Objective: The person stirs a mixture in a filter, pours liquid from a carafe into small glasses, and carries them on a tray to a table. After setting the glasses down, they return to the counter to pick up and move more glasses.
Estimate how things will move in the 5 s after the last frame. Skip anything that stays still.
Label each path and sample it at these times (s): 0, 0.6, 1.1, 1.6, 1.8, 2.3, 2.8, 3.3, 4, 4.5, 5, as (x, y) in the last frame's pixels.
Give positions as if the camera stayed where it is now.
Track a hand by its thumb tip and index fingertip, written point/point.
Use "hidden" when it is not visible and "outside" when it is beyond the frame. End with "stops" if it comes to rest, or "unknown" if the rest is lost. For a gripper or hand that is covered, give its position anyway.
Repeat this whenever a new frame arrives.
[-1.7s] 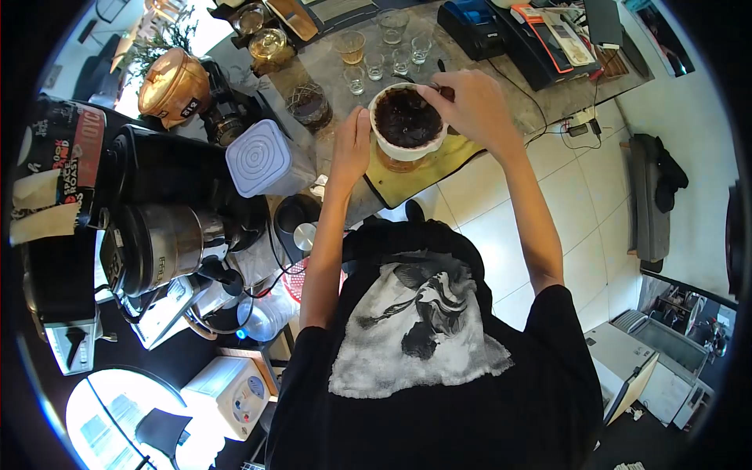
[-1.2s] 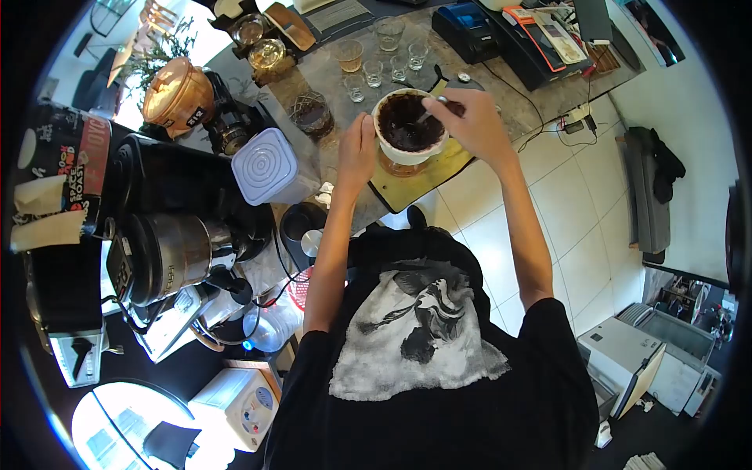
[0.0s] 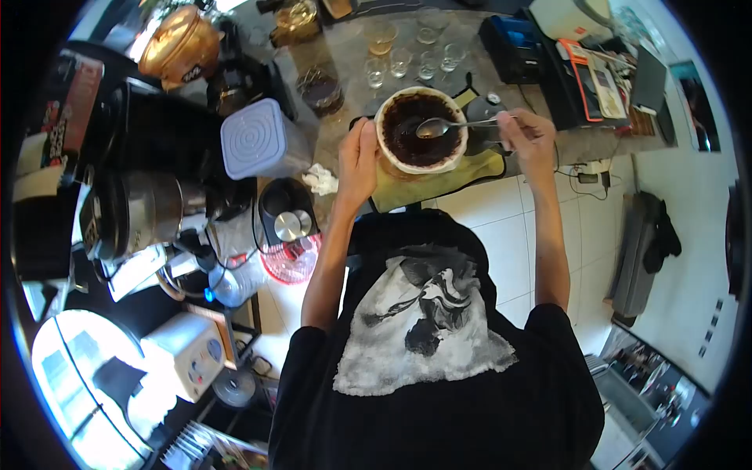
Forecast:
white coffee dripper with filter: (421, 129) (419, 128) (327, 71) (302, 72) (303, 71) (291, 82) stops
metal spoon: (458, 125) (444, 102) (348, 40) (320, 46) (318, 44) (306, 51) stops
glass carafe with black handle: (402, 162) (402, 162) (402, 162) (402, 162) (402, 162) (402, 162) (391, 167) (433, 132) (490, 47) (464, 71) (461, 91)
small shot glass: (375, 72) (375, 72) (375, 72) (375, 72) (375, 72) (375, 72) (375, 72) (375, 72) (369, 83) (399, 102) (428, 125)
left hand: (369, 124)/(378, 143) (371, 137)/(386, 152) (299, 101)/(321, 110) (287, 96)/(300, 98) (291, 94)/(307, 97) (331, 115)/(315, 113) (424, 171)/(388, 139) (464, 142)/(422, 86) (383, 83)/(363, 75) (421, 117)/(389, 89) (440, 143)/(419, 110)
right hand: (498, 116)/(495, 128) (477, 76)/(481, 93) (370, 9)/(380, 22) (322, 29)/(336, 38) (319, 27)/(337, 36) (360, 31)/(366, 6) (431, 172)/(434, 152) (500, 115)/(512, 106) (556, 38)/(568, 31) (518, 37)/(524, 15) (511, 58)/(481, 2)

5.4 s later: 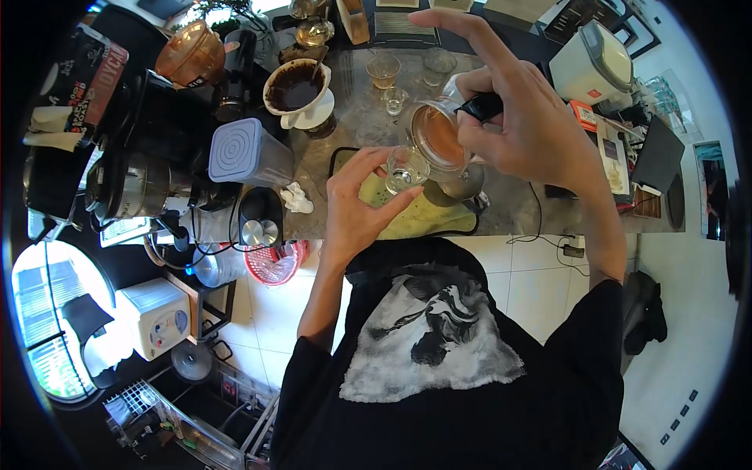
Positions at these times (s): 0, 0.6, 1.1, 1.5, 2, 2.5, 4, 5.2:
glass carafe with black handle: (447, 133) (429, 137) (421, 132) (431, 122) (467, 106) (490, 94) (498, 104) (440, 126)
small shot glass: (405, 169) (406, 166) (405, 163) (401, 155) (373, 126) (359, 122) hidden (362, 118)
small shot glass: (395, 101) (395, 101) (395, 101) (395, 101) (395, 101) (395, 101) (390, 98) (416, 157)
left hand: (415, 191)/(399, 155) (417, 188)/(396, 149) (412, 184)/(394, 147) (409, 175)/(396, 141) (387, 136)/(371, 115) (374, 122)/(359, 111) (407, 112)/(386, 96) (425, 181)/(400, 143)
right hand: (449, 107)/(427, 12) (442, 123)/(372, 35) (436, 130)/(360, 41) (457, 117)/(417, 15) (509, 88)/(530, 41) (539, 87)/(557, 50) (542, 96)/(568, 51) (443, 108)/(367, 21)

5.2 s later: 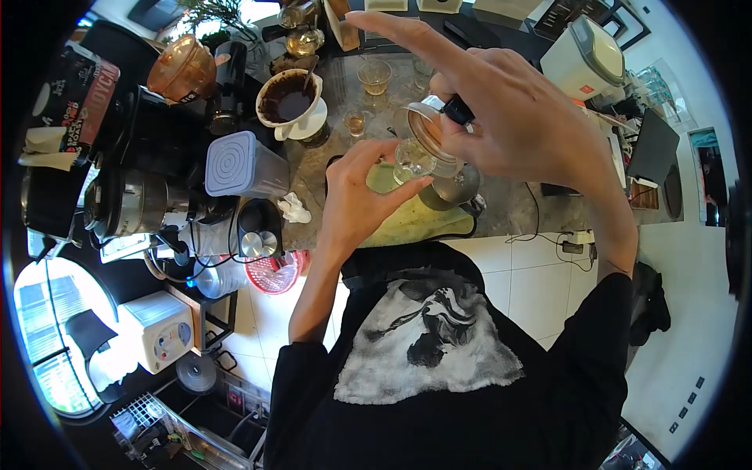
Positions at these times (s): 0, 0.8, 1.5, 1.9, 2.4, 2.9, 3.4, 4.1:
glass carafe with black handle: (437, 129) (429, 122) (457, 114) (496, 111) (523, 140) (525, 146) (527, 153) (513, 119)
small shot glass: (414, 160) (412, 155) (406, 141) (389, 95) (388, 96) (381, 106) hidden hidden
left hand: (423, 184)/(397, 146) (423, 177)/(399, 141) (417, 164)/(395, 134) (397, 110)/(380, 96) (391, 109)/(375, 91) (384, 120)/(369, 97) (416, 126)/(412, 100) (425, 122)/(404, 80)
right hand: (439, 110)/(360, 27) (445, 110)/(347, 42) (478, 101)/(456, 10) (537, 108)/(560, 64) (560, 141)/(589, 102) (562, 147)/(596, 109) (564, 157)/(596, 118) (564, 116)/(589, 71)

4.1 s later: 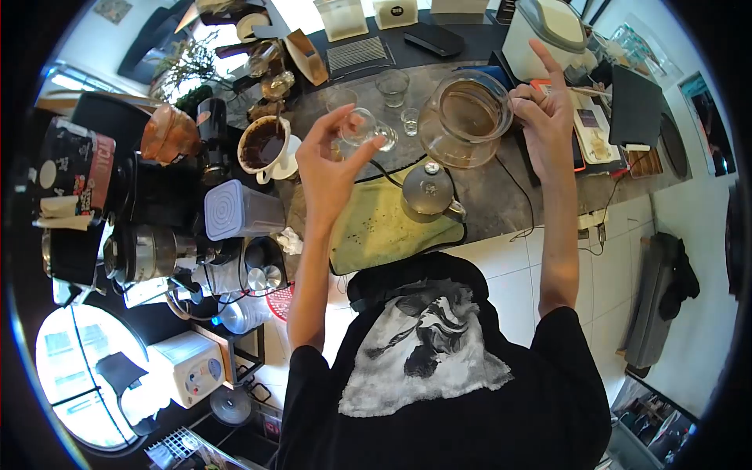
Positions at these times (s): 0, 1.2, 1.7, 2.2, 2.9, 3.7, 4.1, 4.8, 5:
glass carafe with black handle: (465, 117) (374, 147) (355, 149) (355, 144) (455, 105) (503, 126) (504, 127) (511, 126) (491, 115)
small shot glass: (364, 129) (382, 177) (378, 175) (376, 170) (373, 126) (384, 127) hidden hidden hidden
left hand: (381, 142)/(356, 108) (398, 198)/(378, 165) (400, 196)/(376, 161) (399, 192)/(377, 156) (385, 140)/(365, 112) (386, 134)/(379, 120) (387, 141)/(383, 115) (423, 117)/(414, 94) (417, 136)/(403, 109)
right hand: (514, 100)/(531, 46) (396, 120)/(269, 86) (395, 134)/(270, 110) (394, 127)/(270, 104) (496, 80)/(510, 8) (540, 113)/(558, 57) (542, 117)/(562, 65) (548, 118)/(569, 61) (532, 104)/(546, 35)

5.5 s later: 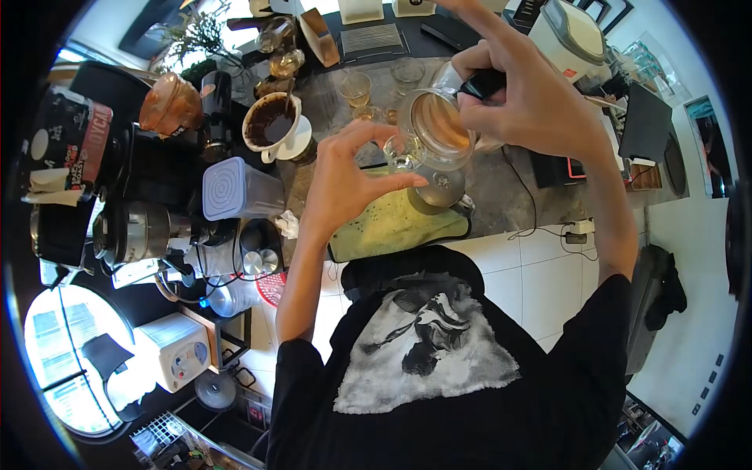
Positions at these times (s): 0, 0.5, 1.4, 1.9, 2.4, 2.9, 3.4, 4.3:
glass carafe with black handle: (439, 123) (476, 189) (477, 222) (531, 211) (522, 167) (523, 165) (507, 150) (488, 135)
small shot glass: (404, 153) (443, 172) (446, 180) (458, 169) (436, 154) (445, 165) (437, 168) (418, 138)
left hand: (418, 180)/(398, 138) (447, 203)/(432, 156) (451, 213)/(437, 164) (459, 201)/(447, 153) (441, 186)/(438, 137) (449, 194)/(443, 148) (452, 195)/(437, 154) (423, 164)/(413, 126)
right hand: (462, 105)/outside (483, 180)/(424, 28) (501, 180)/(429, 124) (546, 181)/(564, 37) (560, 170)/(602, 84) (544, 169)/(518, 23) (467, 158)/(387, 93) (525, 128)/(542, 51)

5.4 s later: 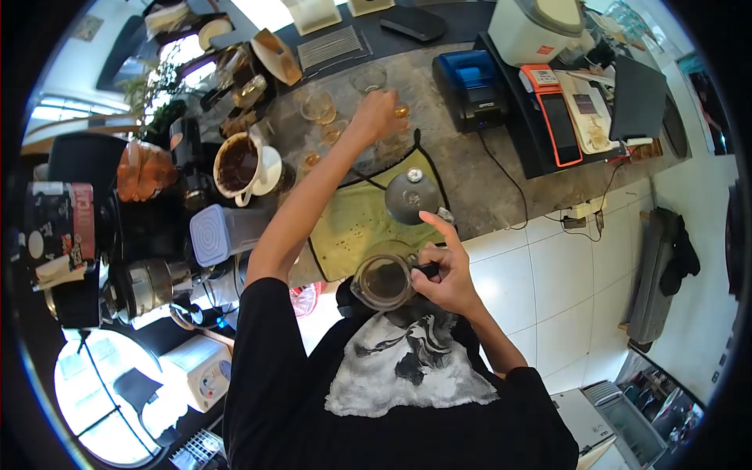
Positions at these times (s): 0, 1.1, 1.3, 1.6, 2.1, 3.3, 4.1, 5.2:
white coffee dripper with filter: (246, 167) (246, 167) (246, 167) (251, 155) (259, 152) (392, 215) (380, 210) (389, 206)
metal spoon: (249, 139) (249, 139) (249, 139) (255, 128) (261, 127) (409, 213) (406, 209) (339, 184)
glass carafe with black handle: (388, 278) (365, 227) (365, 227) (365, 227) (365, 227) hidden hidden hidden
small shot glass: (399, 112) (442, 105) (442, 105) (442, 105) (442, 105) (442, 105) (442, 105) hidden
left hand: (406, 122)/(391, 99) (292, 209)/(269, 201) (288, 194)/(275, 189) (280, 181)/(284, 174) (272, 179)/(291, 179) (357, 234)/(371, 242) (345, 226)/(359, 235) (337, 233)/(342, 222)
right hand: (413, 275)/(421, 215) (326, 168)/(337, 128) (293, 108)/(306, 89) (287, 99)/(299, 101) (293, 91)/(305, 99) (447, 177)/(451, 197) (456, 167)/(453, 185) (406, 115)/(409, 137)

